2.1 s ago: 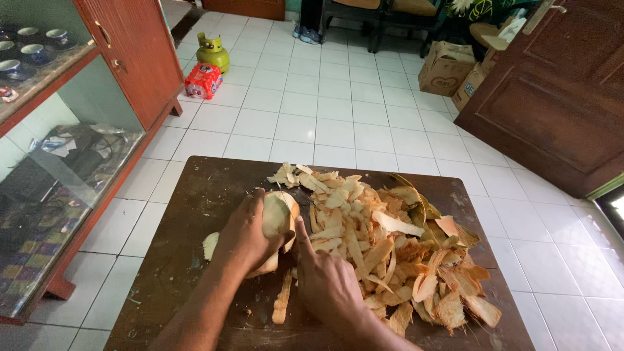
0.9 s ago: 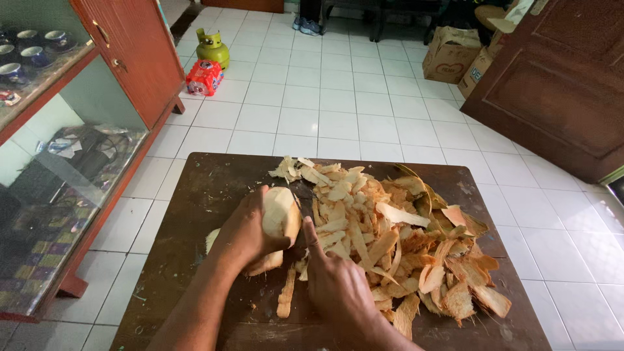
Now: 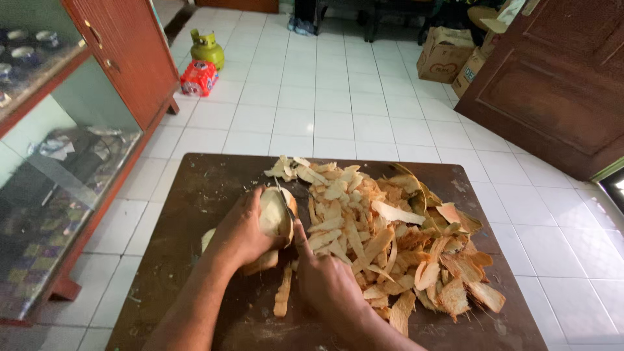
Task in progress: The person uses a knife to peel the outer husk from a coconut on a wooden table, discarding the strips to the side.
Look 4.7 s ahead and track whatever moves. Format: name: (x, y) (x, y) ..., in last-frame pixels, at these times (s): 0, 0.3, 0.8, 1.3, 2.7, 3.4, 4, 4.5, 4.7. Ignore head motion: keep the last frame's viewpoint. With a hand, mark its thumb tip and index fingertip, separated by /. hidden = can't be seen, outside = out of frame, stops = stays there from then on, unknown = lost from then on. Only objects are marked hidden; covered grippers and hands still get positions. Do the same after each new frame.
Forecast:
kitchen knife: (288, 206) (286, 198) (291, 200) (293, 199) (317, 203) (288, 215) (287, 208) (287, 206) (297, 214)
left hand: (288, 244)/(256, 182) (291, 243)/(257, 184) (284, 239)/(258, 184) (258, 229)/(263, 182) (289, 238)/(256, 182) (284, 235)/(251, 195) stops
right hand: (310, 260)/(301, 222) (296, 238)/(298, 208) (299, 232)/(297, 204) (300, 228)/(301, 201) (333, 239)/(335, 237) (311, 270)/(303, 224) (309, 255)/(299, 218) (305, 252)/(300, 216) (306, 251)/(304, 216)

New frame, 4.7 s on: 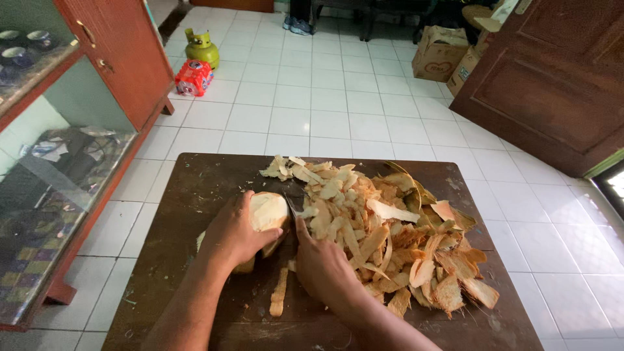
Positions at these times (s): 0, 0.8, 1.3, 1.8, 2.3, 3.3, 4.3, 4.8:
kitchen knife: (293, 212) (308, 223) (288, 209) (283, 219) (284, 216) (287, 214) (283, 219) (306, 205)
left hand: (278, 233)/(247, 191) (275, 224)/(240, 189) (282, 246)/(242, 183) (275, 249)/(243, 182) (277, 251)/(245, 184) (278, 251)/(246, 184) (274, 236)/(244, 194) (284, 244)/(257, 195)
right hand: (303, 249)/(301, 214) (324, 261)/(316, 229) (307, 258)/(303, 221) (302, 271)/(295, 226) (291, 263)/(294, 226) (302, 260)/(296, 221) (303, 276)/(301, 238) (320, 242)/(325, 236)

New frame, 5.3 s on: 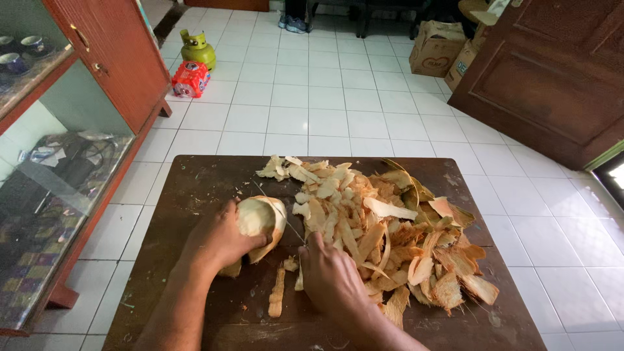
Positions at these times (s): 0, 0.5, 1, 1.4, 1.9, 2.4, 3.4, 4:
kitchen knife: (291, 226) (272, 204) (288, 212) (282, 213) (282, 208) (288, 219) stops
right hand: (304, 252)/(310, 247) (310, 254)/(291, 221) (310, 257)/(300, 222) (300, 258)/(294, 220) (296, 256)/(293, 216) (303, 261)/(301, 230) (305, 257)/(303, 231) (301, 257)/(298, 231)

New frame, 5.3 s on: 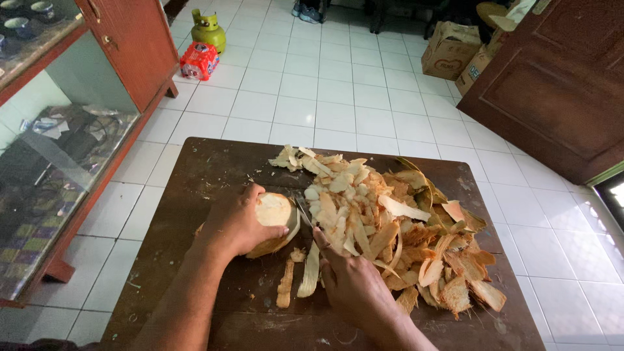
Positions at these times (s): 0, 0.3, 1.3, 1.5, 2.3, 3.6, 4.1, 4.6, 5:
partly peeled coconut: (266, 220) (268, 222) (269, 218) (268, 216) (267, 216) (270, 212) (267, 201) stops
kitchen knife: (305, 215) (305, 214) (300, 204) (303, 205) (297, 200) (313, 224) (286, 208) (285, 199) (287, 207)
left hand: (285, 233)/(259, 194) (285, 231)/(262, 192) (264, 218)/(262, 186) (279, 234)/(263, 185) (281, 234)/(264, 186) (290, 216)/(243, 165) (292, 224)/(240, 163) (292, 232)/(242, 171) (289, 230)/(241, 171)
right hand: (321, 256)/(316, 220) (318, 255)/(315, 226) (320, 247)/(317, 218) (317, 251)/(318, 218) (307, 241)/(306, 208) (324, 237)/(330, 250) (313, 243)/(318, 246) (301, 233)/(314, 221) (307, 243)/(316, 249)

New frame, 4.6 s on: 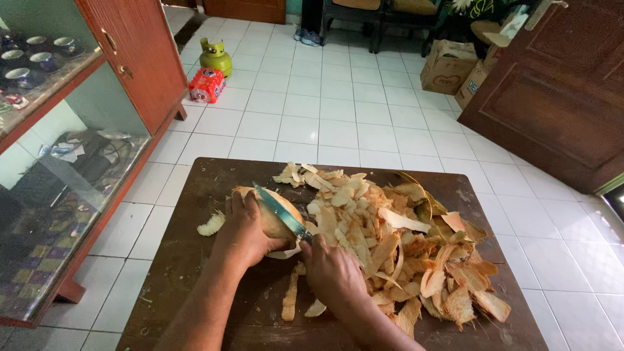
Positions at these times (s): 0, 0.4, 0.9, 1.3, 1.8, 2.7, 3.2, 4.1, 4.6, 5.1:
partly peeled coconut: (267, 219) (266, 219) (265, 216) (266, 216) (266, 216) (267, 218) (268, 219) (278, 228) (271, 228) (272, 231)
kitchen knife: (285, 215) (288, 223) (290, 219) (283, 211) (286, 208) (299, 215) (317, 202) (314, 216) (324, 198) (282, 212)
left hand: (293, 247)/(244, 190) (291, 246)/(243, 190) (288, 240)/(245, 188) (285, 240)/(241, 192) (288, 243)/(244, 195) (288, 241)/(243, 186) (292, 221)/(242, 186) (313, 234)/(301, 196) (283, 217)/(241, 182) (291, 251)/(263, 195)
right hand: (301, 248)/(314, 236) (308, 258)/(317, 263) (312, 250)/(326, 256) (297, 242)/(312, 237) (314, 245)/(313, 239) (327, 250)/(320, 234) (324, 222)/(330, 230) (327, 243)/(340, 234) (339, 225)/(347, 231) (303, 239)/(304, 248)

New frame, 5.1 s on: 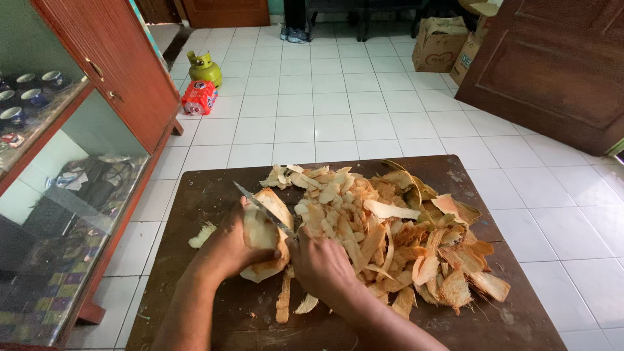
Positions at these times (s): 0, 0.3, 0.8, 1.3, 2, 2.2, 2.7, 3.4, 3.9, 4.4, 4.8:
kitchen knife: (270, 214) (306, 234) (297, 232) (283, 215) (287, 219) (286, 217) (285, 210) (285, 207) (303, 220) (288, 241) (284, 227)
left hand: (283, 252)/(252, 200) (284, 235)/(238, 190) (271, 214)/(249, 192) (273, 214)/(250, 195) (272, 214)/(249, 195) (272, 215)/(250, 196) (273, 212)/(250, 192) (272, 216)/(250, 195) (263, 223)/(235, 210) (263, 218)/(245, 200) (262, 216)/(244, 197)
right hand: (293, 239)/(297, 247) (306, 241)/(313, 228) (308, 267)/(306, 232) (300, 257)/(293, 221) (311, 273)/(301, 237) (304, 266)/(298, 232) (297, 253)/(293, 222) (293, 244)/(291, 209) (316, 249)/(312, 226) (302, 283)/(298, 249) (297, 269)/(292, 240)

